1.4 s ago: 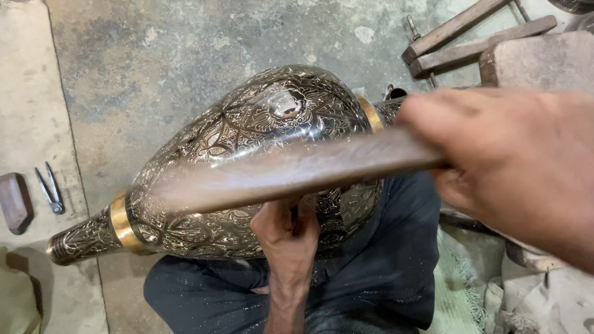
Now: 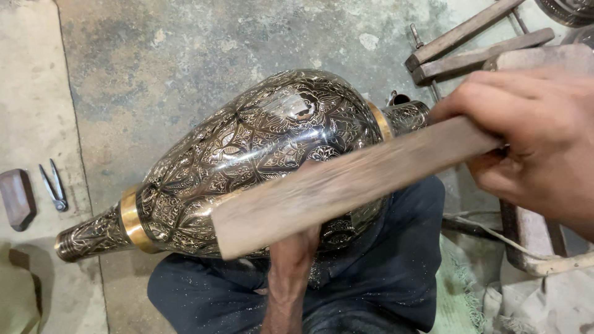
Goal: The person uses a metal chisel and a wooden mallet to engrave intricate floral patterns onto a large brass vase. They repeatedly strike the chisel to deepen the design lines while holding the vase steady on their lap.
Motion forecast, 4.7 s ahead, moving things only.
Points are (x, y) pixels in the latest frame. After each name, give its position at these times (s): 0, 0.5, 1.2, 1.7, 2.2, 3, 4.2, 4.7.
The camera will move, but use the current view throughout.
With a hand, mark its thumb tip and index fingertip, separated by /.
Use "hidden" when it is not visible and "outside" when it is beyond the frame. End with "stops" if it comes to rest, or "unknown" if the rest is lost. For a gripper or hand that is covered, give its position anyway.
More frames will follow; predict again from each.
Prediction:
wooden mallet stick: (357, 186) (351, 78) (345, 123) (237, 199) (451, 150) (416, 158) (398, 148) (421, 119)
metal chisel: hidden (305, 179) (299, 182) (285, 170) (269, 158) (344, 164) (345, 166) (351, 165)
left hand: (317, 193)/(309, 179) (320, 183)/(320, 166) (322, 181)/(310, 172) (310, 187)/(315, 195) (281, 174)/(270, 138) (329, 179)/(346, 152) (333, 174)/(341, 162) (338, 177)/(352, 161)
right hand: (471, 147)/(450, 123) (469, 132)/(452, 98) (447, 109)/(446, 102) (413, 151)/(391, 123) (425, 196)/(437, 187) (450, 213)/(445, 146) (462, 194)/(448, 141) (456, 178)/(452, 116)

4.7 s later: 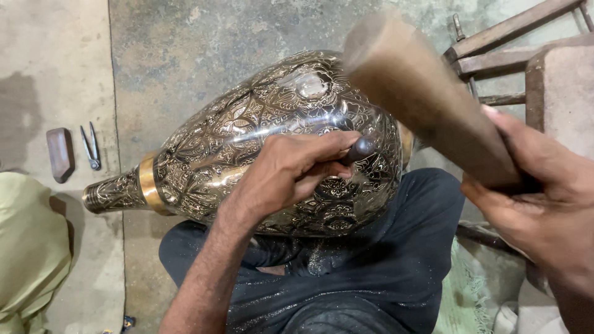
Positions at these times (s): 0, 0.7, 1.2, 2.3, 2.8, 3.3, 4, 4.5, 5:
wooden mallet stick: (436, 107) (418, 124) (410, 116) (426, 159) (418, 140) (405, 157) (444, 142) (418, 153) (556, 128)
metal chisel: (357, 149) (350, 143) (347, 136) (372, 149) (372, 152) (372, 156) (372, 161) (378, 158) (384, 154)
left hand: (342, 160)/(358, 145) (338, 157)/(350, 140) (336, 154)/(347, 131) (340, 151)/(375, 135) (335, 149)/(373, 138) (347, 161)/(370, 150) (345, 171)/(360, 163) (348, 162)/(362, 155) (355, 160)/(385, 146)
right hand: (468, 174)/(469, 106) (485, 172)/(472, 113) (486, 158)/(463, 94) (472, 214)/(462, 156) (464, 198)/(480, 152) (465, 217)/(464, 167) (471, 211)/(477, 154) (478, 205)/(476, 157) (483, 182)/(500, 167)

